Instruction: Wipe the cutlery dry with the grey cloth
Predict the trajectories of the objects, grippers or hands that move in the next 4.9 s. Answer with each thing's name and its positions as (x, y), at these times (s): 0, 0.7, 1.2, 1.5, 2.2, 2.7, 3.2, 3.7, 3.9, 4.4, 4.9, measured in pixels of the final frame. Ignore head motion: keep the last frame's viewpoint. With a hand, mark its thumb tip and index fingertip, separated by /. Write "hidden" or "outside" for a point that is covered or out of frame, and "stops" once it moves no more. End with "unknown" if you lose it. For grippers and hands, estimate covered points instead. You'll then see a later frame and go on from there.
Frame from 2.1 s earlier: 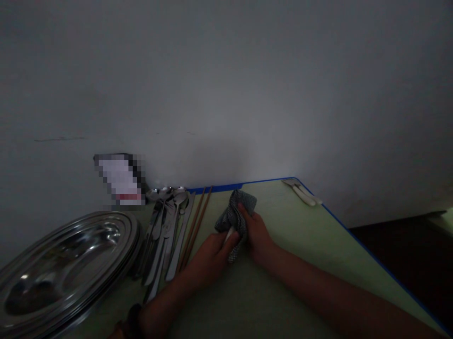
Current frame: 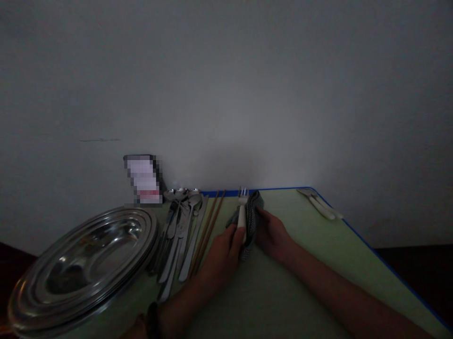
grey cloth: (250, 217) (252, 223) (254, 239) (263, 260) (270, 259) (307, 250) (293, 250) (288, 259) (285, 258) (317, 238) (310, 231)
white-handled fork: (242, 216) (248, 213) (249, 208) (232, 238) (239, 238) (271, 246) (261, 242) (258, 250) (254, 251) (273, 235) (265, 221)
left hand: (244, 229)/(246, 240) (249, 233)/(247, 246) (233, 220)/(236, 237) (233, 219)/(235, 234) (239, 223)/(242, 236) (255, 242)/(252, 259) (248, 235)/(247, 249) (256, 244)/(252, 262) (254, 243)/(252, 261) (253, 234)/(250, 252) (240, 222)/(241, 235)
right hand: (254, 208)/(245, 206) (253, 212)/(245, 215) (248, 212)/(242, 219) (237, 243)/(243, 252) (243, 250)/(254, 257) (281, 248)/(291, 249) (268, 247)/(275, 247) (259, 254)/(268, 254) (257, 254)/(263, 253) (292, 236)/(294, 238) (288, 216)/(287, 228)

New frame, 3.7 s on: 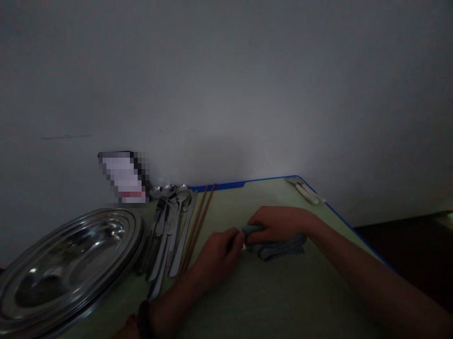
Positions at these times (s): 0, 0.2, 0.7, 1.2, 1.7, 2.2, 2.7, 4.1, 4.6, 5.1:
grey cloth: (276, 246) (273, 245) (302, 224) (296, 217) (273, 253) (277, 256) stops
white-handled fork: (246, 240) (242, 241) (259, 224) (250, 211) (264, 230) (290, 190) (292, 190) (295, 188) stops
left hand: (244, 235)/(242, 252) (243, 234)/(242, 251) (241, 226)/(239, 243) (228, 214)/(230, 227) (237, 223)/(241, 226) (250, 238)/(251, 218) (251, 240)/(252, 225) (253, 240)/(253, 228) (253, 240)/(253, 228) (233, 233)/(238, 222)
right hand: (247, 243)/(257, 243) (245, 244)/(253, 242) (278, 224)/(280, 226) (274, 205)/(274, 216) (274, 225)/(255, 221) (293, 199)/(284, 191) (292, 200)/(286, 188) (300, 194)/(300, 183) (299, 193)/(303, 181) (262, 246)/(261, 237)

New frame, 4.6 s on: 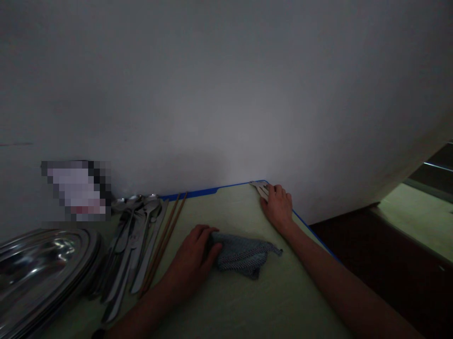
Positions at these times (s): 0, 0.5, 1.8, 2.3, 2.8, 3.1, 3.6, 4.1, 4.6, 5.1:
grey cloth: (241, 254) (241, 254) (216, 211) (235, 205) (231, 218) (223, 223) (224, 237) (223, 239) (218, 214) (217, 219)
wooden chopstick: (168, 238) (168, 238) (170, 235) (183, 233) (187, 226) (182, 219) (186, 221) (193, 226) (196, 227) (209, 235)
left hand: (219, 245)/(221, 233) (201, 240)/(206, 229) (166, 241)/(171, 239) (189, 226)/(192, 238) (190, 223)/(194, 236) (187, 222)/(191, 230) (190, 225)/(198, 232) (196, 226)/(201, 236) (198, 229)/(204, 236) (212, 239)/(214, 256)
right hand: (263, 197)/(267, 187) (228, 249)/(228, 241) (226, 204)/(226, 204) (234, 200)/(232, 200) (234, 198)/(224, 203) (226, 206)/(219, 199) (221, 219)/(214, 214) (220, 223)/(214, 212) (230, 202)/(225, 199) (231, 208)/(227, 204)

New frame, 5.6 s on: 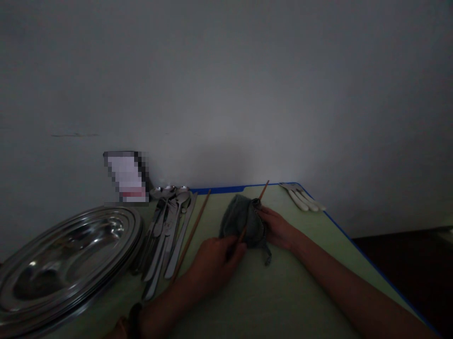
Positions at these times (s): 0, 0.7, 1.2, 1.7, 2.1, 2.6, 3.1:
grey cloth: (243, 221) (258, 207) (246, 210) (245, 211) (243, 215) (274, 201) (249, 217)
wooden chopstick: (242, 235) (252, 232) (246, 227) (244, 222) (245, 226) (264, 236) (255, 237)
left hand: (244, 246)/(240, 257) (247, 259)/(251, 248) (246, 255)/(255, 252) (244, 251)/(253, 249) (241, 249)/(248, 254) (249, 302)/(253, 303) (254, 298)/(252, 289)
right hand: (252, 209)/(249, 208) (264, 194)/(254, 198) (253, 205)/(247, 208) (255, 208)/(253, 207) (249, 213)/(244, 207) (271, 192)/(275, 202) (257, 201)/(249, 214)

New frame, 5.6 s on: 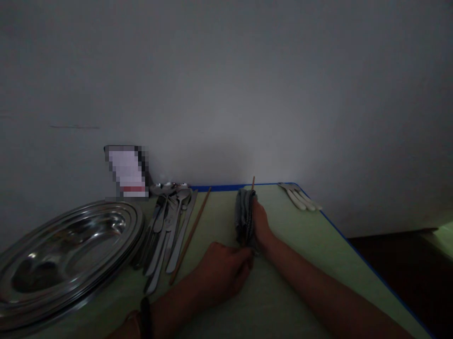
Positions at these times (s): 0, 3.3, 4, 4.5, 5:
grey cloth: (245, 217) (242, 217) (238, 204) (238, 190) (237, 214)
left hand: (244, 266)/(249, 269) (246, 248)/(238, 259) (250, 265)/(243, 267) (252, 268)/(244, 267) (253, 264)/(246, 264)
right hand: (252, 193)/(246, 206) (246, 197)/(238, 204) (240, 186)/(235, 196) (239, 176)/(235, 182) (242, 195)/(238, 204)

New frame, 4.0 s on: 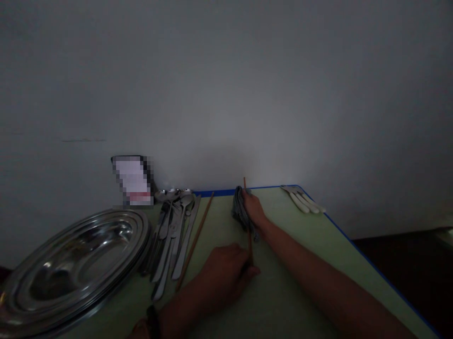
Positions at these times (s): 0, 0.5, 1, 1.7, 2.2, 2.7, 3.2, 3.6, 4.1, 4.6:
grey cloth: (241, 209) (240, 194) (240, 218) (239, 208) (240, 194) (242, 207) (241, 214) (239, 194) (239, 192) (238, 210)
left hand: (255, 271)/(248, 272) (257, 274)/(249, 273) (257, 270)/(250, 269) (255, 271)/(249, 271) (256, 272)/(251, 271) (253, 269)/(248, 270) (255, 270)/(253, 263) stops
right hand: (242, 190)/(238, 201) (241, 180)/(237, 186) (245, 200)/(241, 208) (244, 192)/(242, 197) (244, 178)/(241, 184) (249, 191)/(245, 196) (243, 194)/(239, 202) (243, 178)/(241, 186) (243, 179)/(239, 185) (242, 190)/(237, 198)

